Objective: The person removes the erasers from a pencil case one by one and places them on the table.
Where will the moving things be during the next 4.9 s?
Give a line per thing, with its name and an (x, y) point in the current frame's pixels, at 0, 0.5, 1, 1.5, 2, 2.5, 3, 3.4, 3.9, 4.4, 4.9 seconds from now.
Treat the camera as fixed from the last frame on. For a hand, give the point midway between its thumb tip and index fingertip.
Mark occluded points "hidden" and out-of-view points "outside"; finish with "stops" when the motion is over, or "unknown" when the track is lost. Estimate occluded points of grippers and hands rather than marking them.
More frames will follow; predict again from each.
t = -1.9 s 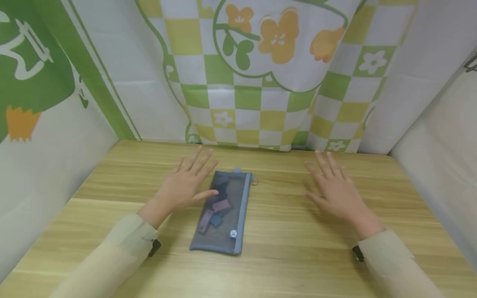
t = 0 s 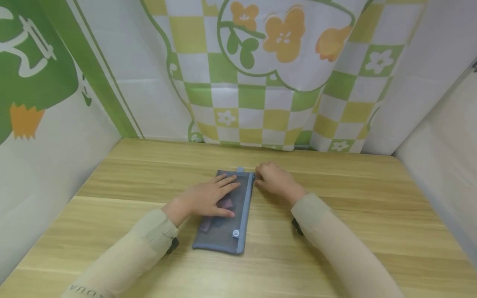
right hand: (250, 181) (250, 182) (250, 183) (249, 188) (248, 191) (248, 198) (246, 205) (245, 210) (244, 218) (242, 225) (239, 233)

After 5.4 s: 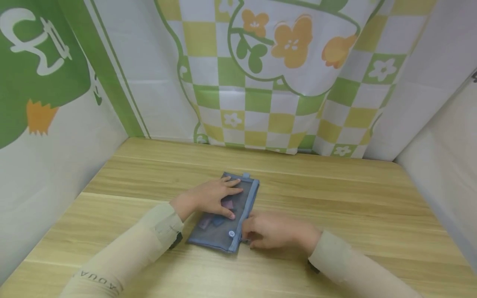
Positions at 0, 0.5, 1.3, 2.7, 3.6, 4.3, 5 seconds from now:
right hand: (241, 241) (240, 249) (236, 257) (251, 201) (243, 189) (239, 186) (245, 193)

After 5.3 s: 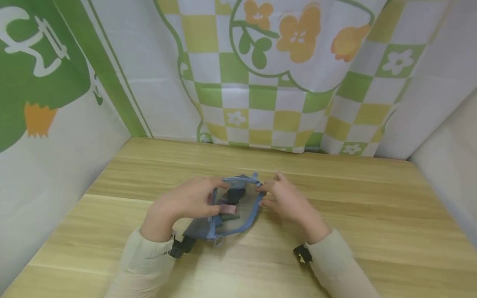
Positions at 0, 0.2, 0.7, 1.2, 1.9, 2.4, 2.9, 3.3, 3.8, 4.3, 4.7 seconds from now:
pink eraser: (229, 209) (229, 209) (229, 209) (229, 209) (229, 209) (226, 209) (228, 211) (230, 214) (231, 215) (232, 218) (232, 219)
right hand: (251, 196) (252, 197) (251, 197) (245, 201) (225, 205) (218, 208) (219, 213) (221, 214) stops

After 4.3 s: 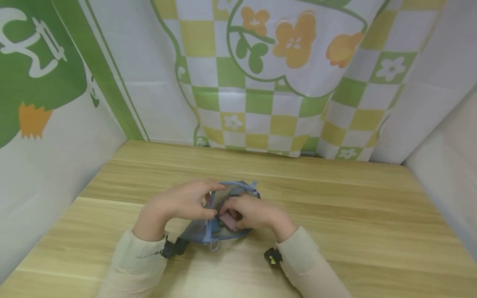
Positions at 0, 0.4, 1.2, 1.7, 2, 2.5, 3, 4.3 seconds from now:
pink eraser: (228, 221) (228, 222) (233, 215) (240, 209) (242, 207) (249, 204) (261, 204) (290, 199)
right hand: (221, 219) (220, 220) (225, 215) (231, 210) (234, 208) (240, 204) (253, 203) (280, 198)

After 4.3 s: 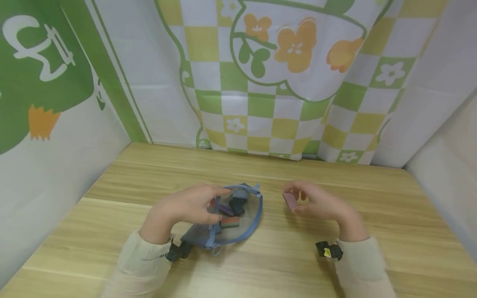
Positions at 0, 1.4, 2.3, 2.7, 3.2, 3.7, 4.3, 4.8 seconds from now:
pink eraser: (291, 201) (307, 198) (304, 206) stops
right hand: (281, 200) (296, 198) (295, 206) (294, 206) (293, 206) (293, 203) (289, 200) (276, 202)

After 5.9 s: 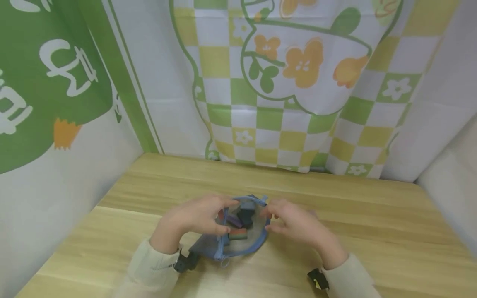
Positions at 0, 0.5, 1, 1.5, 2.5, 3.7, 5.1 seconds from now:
right hand: (256, 221) (247, 225) (238, 231) (233, 232) (234, 237) (237, 238) (239, 234)

